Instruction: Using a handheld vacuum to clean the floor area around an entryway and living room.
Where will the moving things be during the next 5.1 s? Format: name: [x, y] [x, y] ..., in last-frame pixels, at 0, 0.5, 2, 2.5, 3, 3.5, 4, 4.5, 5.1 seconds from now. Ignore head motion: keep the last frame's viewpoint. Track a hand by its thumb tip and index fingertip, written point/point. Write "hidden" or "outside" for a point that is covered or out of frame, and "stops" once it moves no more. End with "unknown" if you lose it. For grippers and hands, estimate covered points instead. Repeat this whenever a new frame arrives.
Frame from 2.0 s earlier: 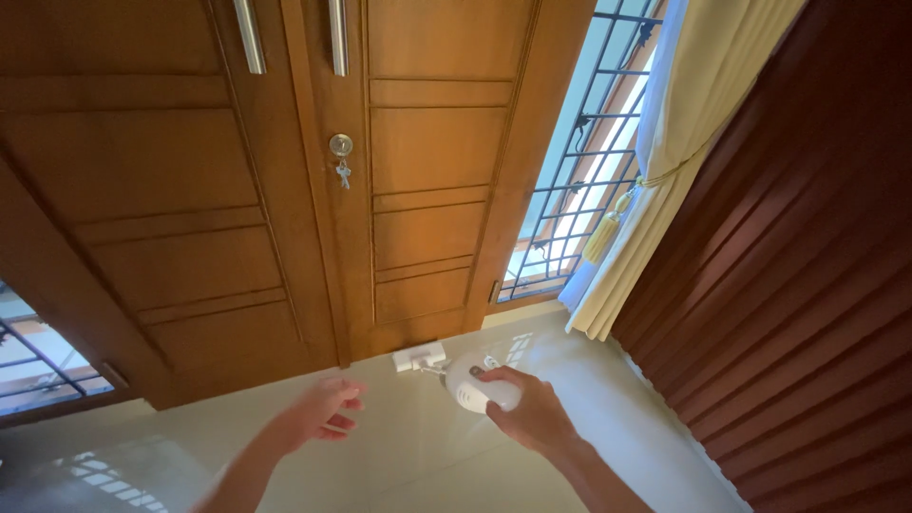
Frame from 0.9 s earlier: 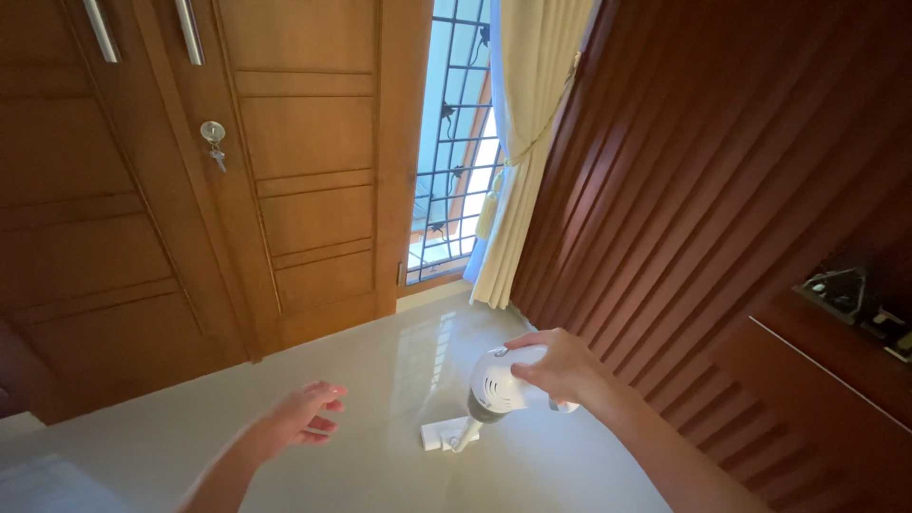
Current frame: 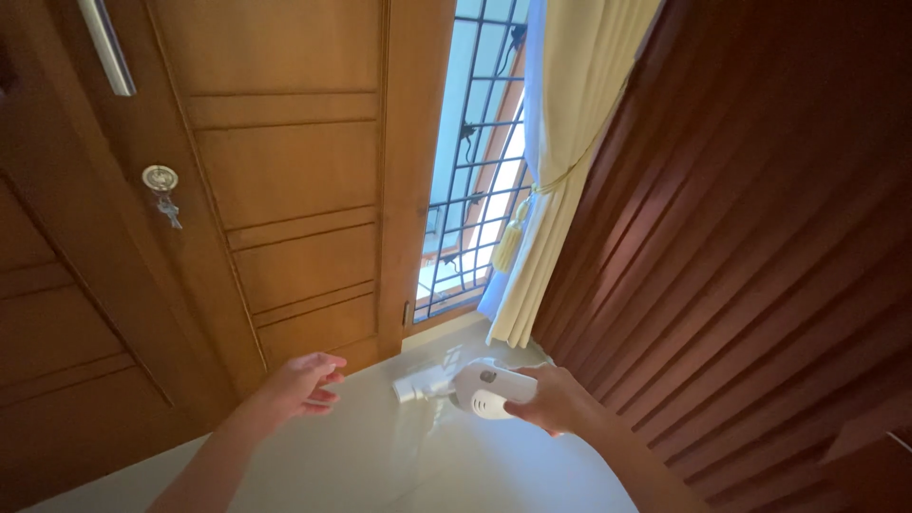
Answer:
white stick vacuum cleaner: [479, 389] [467, 367] [643, 449] [572, 374] [539, 342] [594, 376] [745, 492] [708, 473] [595, 348]
left hand: [330, 364]/[341, 368] [321, 356]/[334, 360] [444, 453]/[449, 456] [436, 359]/[441, 363] [414, 339]/[423, 343] [419, 364]/[425, 368] [547, 443]/[549, 445] [541, 453]/[542, 455] [481, 341]/[487, 345]
right hand: [510, 408]/[501, 379] [496, 387]/[488, 356] [684, 454]/[677, 414] [611, 400]/[581, 357] [571, 366]/[546, 330] [641, 399]/[603, 359] [817, 488]/[796, 450] [756, 493]/[738, 465] [622, 373]/[609, 339]

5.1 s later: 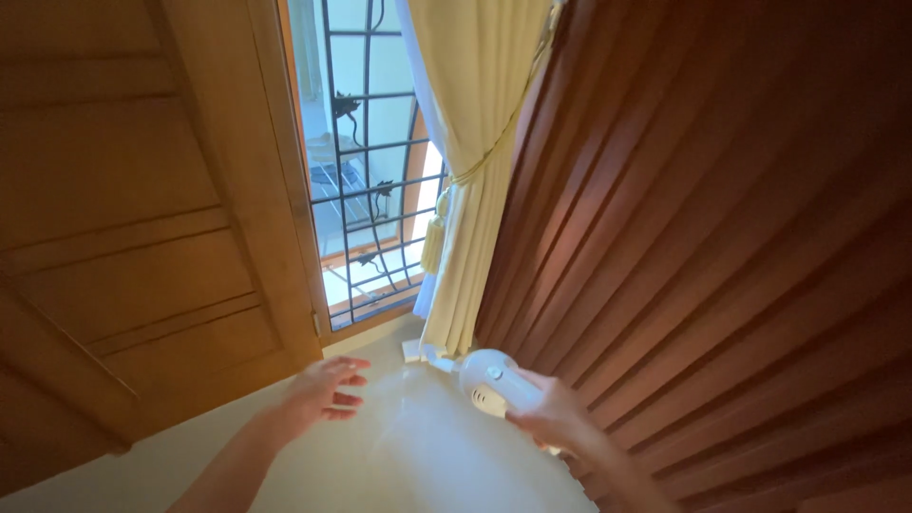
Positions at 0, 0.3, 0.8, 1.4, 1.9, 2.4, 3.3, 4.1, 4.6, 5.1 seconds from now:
white stick vacuum cleaner: [484, 379] [481, 357] [499, 391] outside outside [576, 404] [540, 352] [679, 503] outside outside
left hand: [352, 370]/[367, 370] [341, 346]/[356, 349] [329, 371]/[345, 372] [431, 485]/[443, 478] [454, 495]/[463, 486] [411, 385]/[421, 387] [388, 357]/[398, 361] [437, 480]/[444, 475] outside outside
right hand: [509, 415]/[507, 366] [506, 388]/[502, 343] [533, 432]/[520, 380] outside/[713, 505] outside/[682, 490] [605, 434]/[599, 384] [579, 384]/[555, 339] outside/[691, 472] outside outside/[717, 490]

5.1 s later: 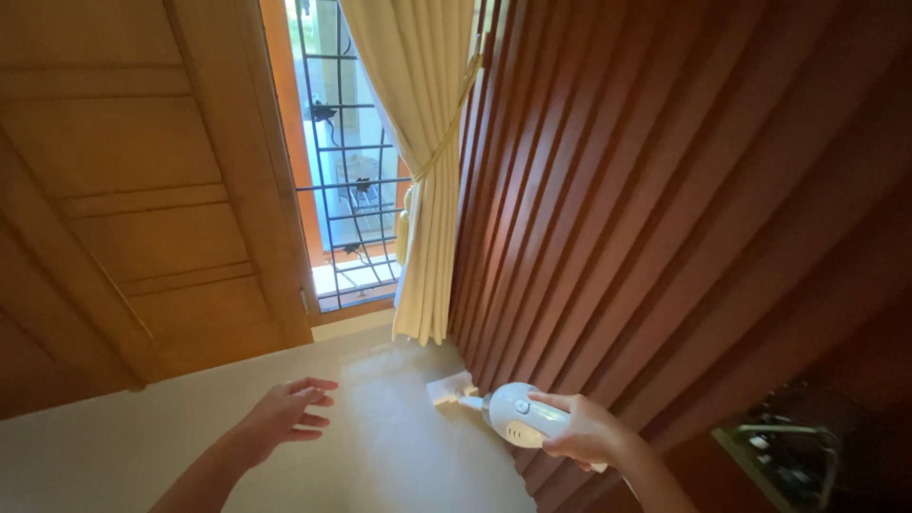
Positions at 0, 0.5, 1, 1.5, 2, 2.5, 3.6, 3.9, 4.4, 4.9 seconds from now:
white stick vacuum cleaner: [514, 413] [451, 337] [422, 309] [456, 376] [514, 472] [509, 493] outside outside outside outside
left hand: [318, 389]/[334, 391] [304, 319]/[318, 323] [295, 300]/[308, 305] [309, 349]/[325, 350] [326, 422]/[343, 426] [302, 458]/[322, 459] outside outside outside outside
right hand: [559, 451]/[528, 391] [475, 365]/[462, 325] [441, 335]/[434, 304] [482, 412]/[469, 369] outside/[531, 475] outside/[530, 488] outside outside outside outside

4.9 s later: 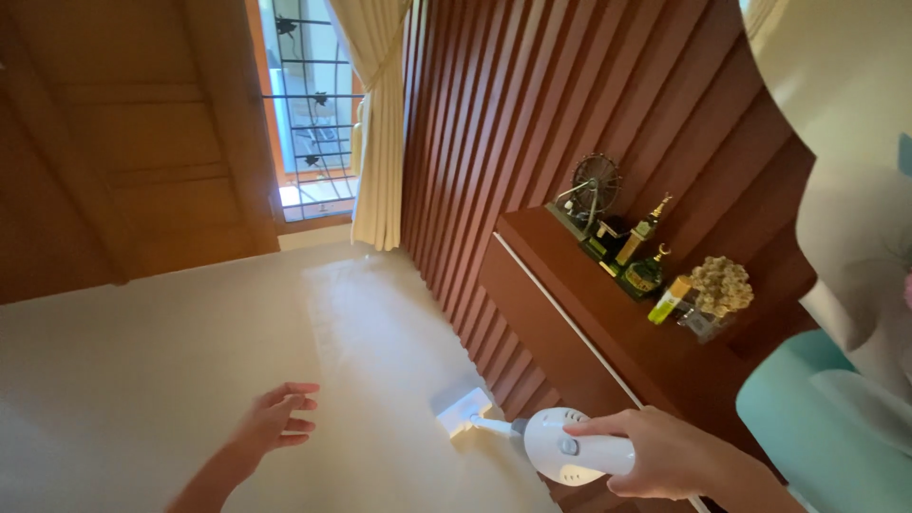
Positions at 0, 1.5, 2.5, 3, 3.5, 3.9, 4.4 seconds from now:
white stick vacuum cleaner: [554, 443] [383, 283] [352, 201] [320, 186] [255, 166] [242, 143] [261, 141]
left hand: [299, 399]/[316, 393] [169, 334]/[185, 331] [191, 226]/[209, 239] [152, 197]/[171, 212] [180, 157]/[200, 170] [209, 144]/[231, 151] [226, 149]/[252, 145]
right hand: [623, 485]/[568, 434] [415, 310]/[400, 279] [355, 203]/[362, 203] [326, 175]/[332, 180] [240, 156]/[275, 165] [234, 136]/[273, 156] [252, 139]/[289, 157]

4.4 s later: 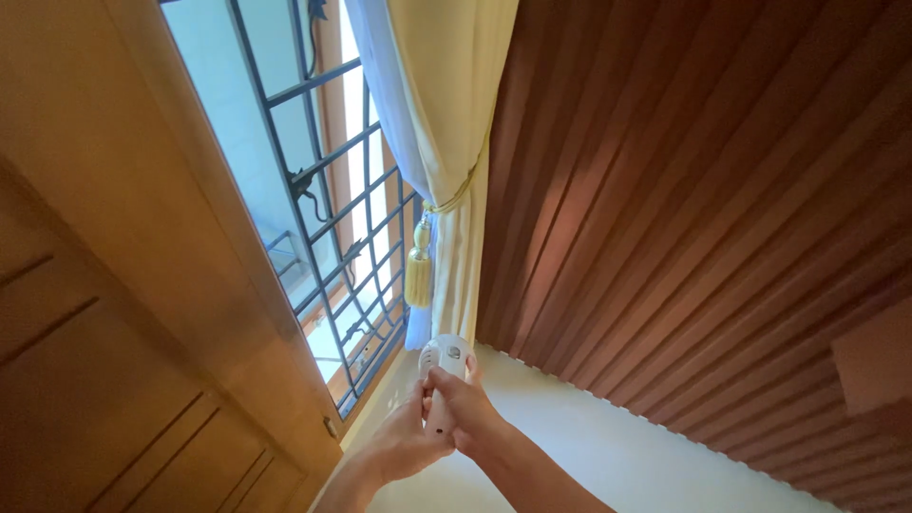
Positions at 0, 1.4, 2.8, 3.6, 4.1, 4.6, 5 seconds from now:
white stick vacuum cleaner: [445, 366] outside outside [553, 463] [613, 399] [698, 381] [786, 420]
left hand: [453, 437]/[436, 381] outside/[254, 503] outside [506, 487]/[556, 442] [551, 380]/[609, 396] [644, 357]/[702, 370] [730, 398]/[795, 413]
right hand: [433, 372]/[467, 354] outside outside outside outside outside outside

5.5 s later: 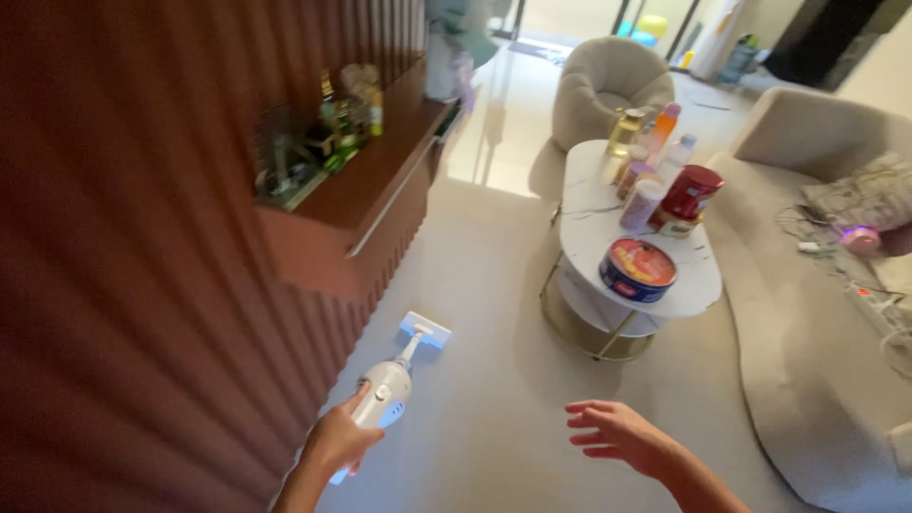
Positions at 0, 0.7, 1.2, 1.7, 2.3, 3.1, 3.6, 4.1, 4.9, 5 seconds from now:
white stick vacuum cleaner: [385, 390] [474, 330] [492, 305] [461, 340] [428, 411] [473, 283] [482, 269] [475, 316] [497, 291] [488, 279]
left hand: [370, 435]/[364, 381] [468, 360]/[456, 325] [489, 330]/[482, 298] [458, 368]/[449, 327] [425, 443]/[410, 388] [478, 306]/[460, 280] [484, 289]/[468, 266] [483, 339]/[455, 313] [510, 308]/[480, 290] [499, 297]/[471, 279]
right hand: [582, 412]/[569, 411] [667, 428]/[653, 424] [688, 410]/[673, 410] [698, 453]/[675, 446] [679, 489]/[656, 478] [661, 365]/[646, 367] [677, 360]/[663, 362] [729, 363]/[704, 364] [725, 337]/[704, 340] [705, 319]/[687, 325]

